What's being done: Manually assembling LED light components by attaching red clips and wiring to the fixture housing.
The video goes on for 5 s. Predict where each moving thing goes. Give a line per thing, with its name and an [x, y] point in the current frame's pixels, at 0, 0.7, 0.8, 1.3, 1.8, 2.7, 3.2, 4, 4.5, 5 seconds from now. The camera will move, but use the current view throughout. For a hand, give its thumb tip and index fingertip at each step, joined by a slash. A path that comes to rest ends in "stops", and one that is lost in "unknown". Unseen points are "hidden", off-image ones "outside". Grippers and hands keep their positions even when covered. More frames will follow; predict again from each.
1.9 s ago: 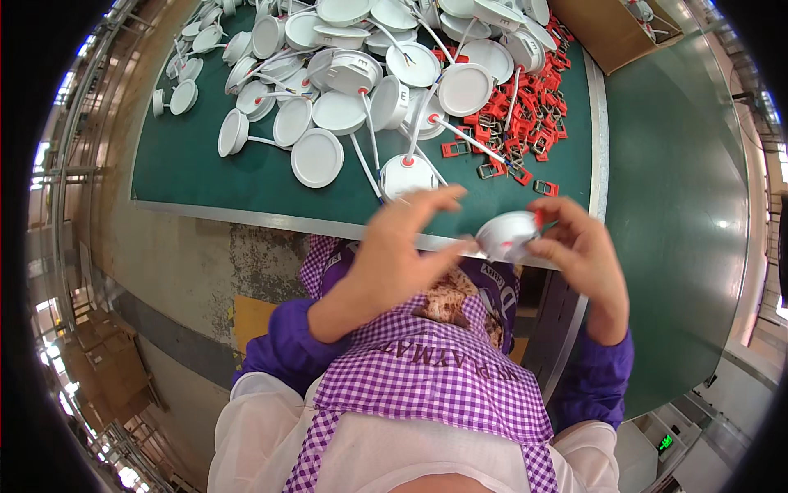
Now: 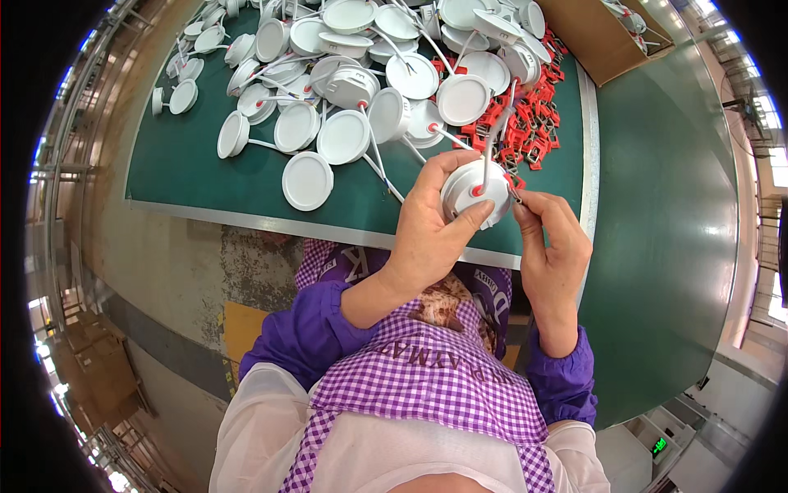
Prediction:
white round LED light with wire: [477, 194] [463, 228] [455, 244] [425, 236] [378, 232] [433, 210] [446, 191] [456, 204] [502, 159] hidden
red spring clip: [512, 190] [504, 219] [493, 235] hidden hidden hidden hidden hidden hidden hidden
red spring clip: [514, 183] [514, 183] [514, 183] [514, 183] [496, 187] [453, 198] [471, 177] [494, 194] [546, 154] hidden
left hand: [490, 205]/[472, 155] [474, 243]/[469, 203] [465, 260]/[460, 219] [430, 258]/[424, 216] [374, 248]/[368, 211] [445, 227]/[437, 199] [452, 210]/[447, 185] [465, 227]/[463, 195] [402, 193]/[385, 151] [338, 191]/[303, 155]
right hand: [522, 204]/[525, 193] [488, 248]/[506, 199] [478, 263]/[493, 212] [449, 251]/[454, 215] [480, 185]/[492, 186] [468, 224]/[465, 207] [481, 205]/[480, 200] [480, 219]/[488, 168] [528, 163]/[536, 129] [447, 194]/[451, 167]

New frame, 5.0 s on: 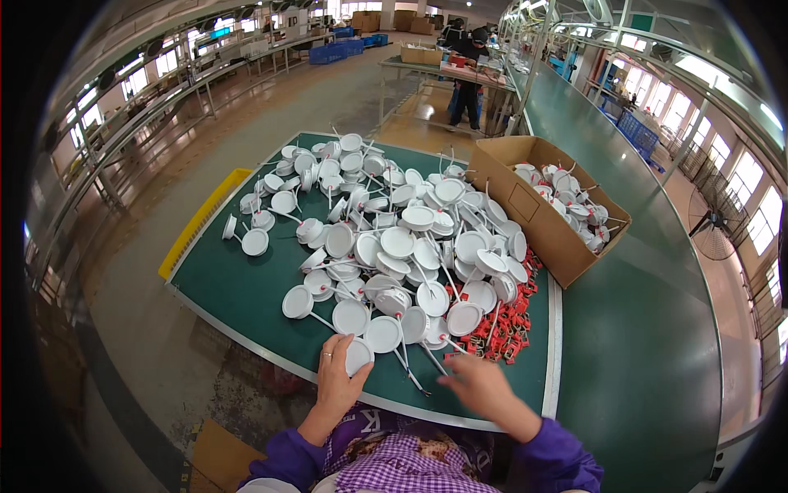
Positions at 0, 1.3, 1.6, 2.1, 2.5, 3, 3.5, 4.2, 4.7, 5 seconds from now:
white round LED light with wire: [356, 356] [321, 335] [335, 342] [405, 377] [435, 391] [442, 372] [449, 374] [450, 370] [442, 357] [444, 356]
left hand: [367, 367]/[348, 336] [334, 345]/[315, 320] [324, 357]/[337, 333] [366, 364]/[414, 379] [431, 379]/[440, 383] [441, 369]/[445, 364] [449, 370]/[453, 368] [451, 366]/[456, 359] [441, 352]/[452, 344] [441, 348]/[452, 338]
right hand: [444, 378]/[448, 360] [446, 379]/[452, 371] [469, 368]/[469, 349] [477, 360]/[475, 352] [481, 359]/[482, 355] [489, 353]/[489, 350] [480, 359]/[479, 349] [476, 358]/[478, 345] [439, 350]/[438, 331] [434, 349]/[432, 329]

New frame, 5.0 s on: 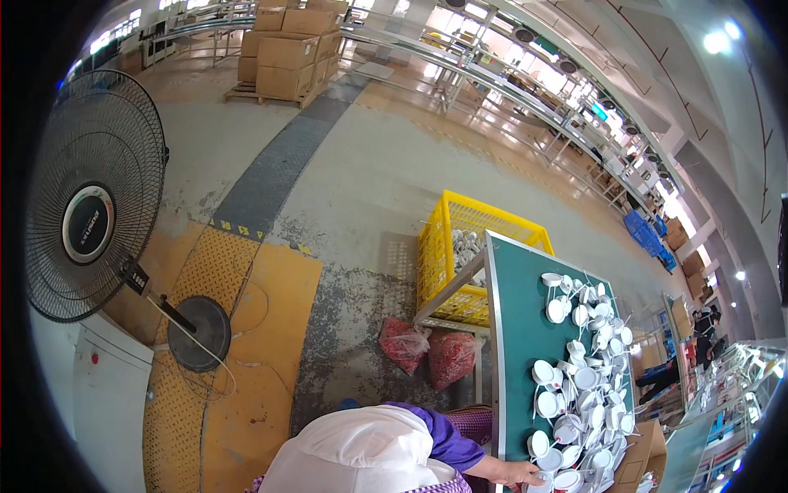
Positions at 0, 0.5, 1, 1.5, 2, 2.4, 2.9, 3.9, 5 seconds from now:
white round LED light with wire: [539, 483] [530, 486] [529, 489] [543, 490] [545, 484] [541, 485] [534, 492] outside outside
left hand: [547, 479]/[547, 482] [536, 481]/[535, 486] [534, 483]/[532, 488] [544, 488]/[543, 489] [549, 480]/[546, 481] [545, 481]/[542, 482] outside/[534, 491] outside outside
right hand: [556, 475]/[570, 467] outside/[551, 492] outside outside outside outside outside outside outside

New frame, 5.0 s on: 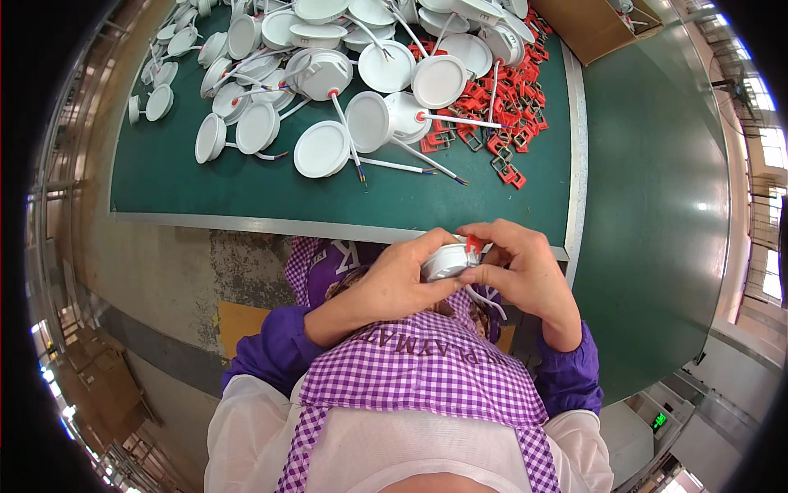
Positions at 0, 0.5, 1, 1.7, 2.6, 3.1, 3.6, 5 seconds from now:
white round LED light with wire: [449, 260] [426, 239] [447, 222] [444, 221] [434, 201] [435, 200] [436, 208] [431, 215]
red spring clip: [473, 246] [404, 208] hidden hidden hidden hidden hidden hidden
red spring clip: hidden hidden hidden hidden [469, 182] [463, 184] [467, 185] [465, 201]
left hand: [460, 282]/[462, 253] [426, 237]/[417, 196] [431, 219]/[437, 200] [438, 223]/[436, 202] [445, 213]/[430, 188] [447, 213]/[436, 187] [446, 221]/[438, 193] [445, 240]/[437, 206]
right hand: [466, 275]/[466, 232] [509, 165]/[510, 152] [526, 160]/[527, 152] [518, 163]/[517, 156] [476, 195]/[481, 189] [473, 211]/[471, 196] [475, 210]/[478, 197] [448, 234]/[462, 184]

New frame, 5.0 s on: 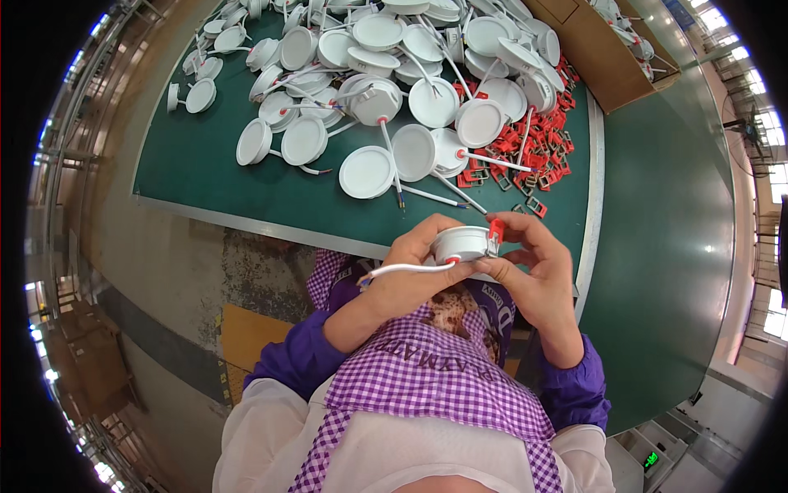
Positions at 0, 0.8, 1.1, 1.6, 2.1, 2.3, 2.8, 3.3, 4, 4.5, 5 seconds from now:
white round LED light with wire: [463, 244] [452, 252] [491, 230] hidden hidden hidden hidden hidden hidden hidden hidden
white round LED light with wire: [367, 171] [367, 171] [367, 171] [369, 169] [337, 176] [407, 209] [461, 229] [466, 231] [468, 232] [465, 262] [462, 261]
red spring clip: [495, 234] [466, 255] [517, 225] hidden hidden hidden hidden hidden hidden hidden hidden
red spring clip: [537, 207] [537, 207] [537, 207] [537, 207] [529, 220] [525, 227] [518, 238] [509, 234] [504, 230] [508, 259] hidden
left hand: [474, 267]/[468, 236] [443, 277]/[453, 241] [439, 257]/[449, 207] [355, 195]/[374, 149] [344, 194]/[337, 160] [397, 217]/[399, 188] [458, 230]/[462, 213] [472, 241]/[470, 217] [474, 249]/[471, 221] [470, 281]/[469, 253] [466, 279]/[469, 246]
right hand: [477, 262]/[493, 218] [452, 275]/[477, 233] [508, 239]/[523, 199] [537, 186]/[541, 184] [507, 229]/[515, 227] [504, 235]/[511, 234] [512, 255]/[517, 249] [509, 251]/[513, 240] [496, 248]/[498, 239] [479, 282]/[499, 237] [504, 272]/[512, 238]

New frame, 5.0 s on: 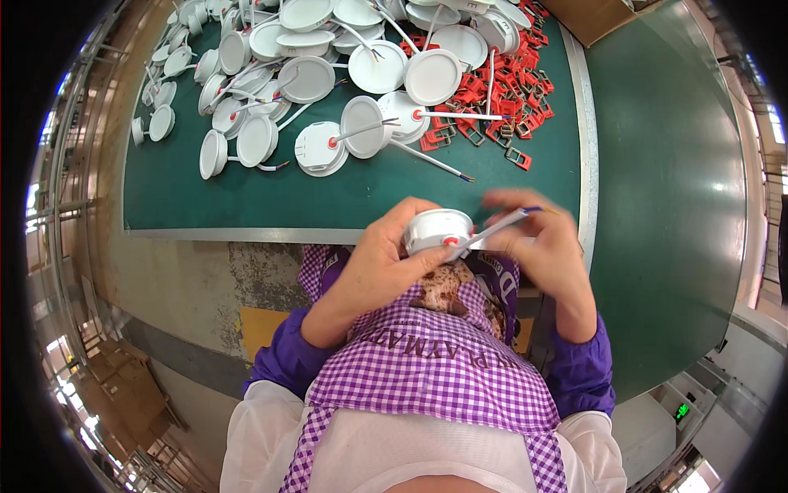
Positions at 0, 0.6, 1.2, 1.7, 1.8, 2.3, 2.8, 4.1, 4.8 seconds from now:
white round LED light with wire: [438, 233] [431, 223] [444, 212] [448, 213] [446, 213] [453, 212] [456, 215] [467, 234] outside
red spring clip: [518, 158] [522, 171] [475, 202] [483, 206] [482, 207] [481, 200] [480, 201] [498, 216] outside
left hand: [445, 253]/[443, 215] [432, 222]/[438, 191] [463, 227]/[458, 197] [465, 230]/[458, 198] [464, 229]/[457, 197] [466, 228]/[459, 196] [464, 228]/[459, 196] [475, 256]/[480, 214] [326, 169]/[298, 125]
right hand: [490, 237]/[494, 198] [523, 169]/[524, 159] [483, 221]/[485, 209] [480, 227]/[489, 210] [480, 228]/[490, 211] [491, 218]/[496, 203] [493, 222]/[492, 207] [492, 249]/[495, 190] [655, 11]/outside

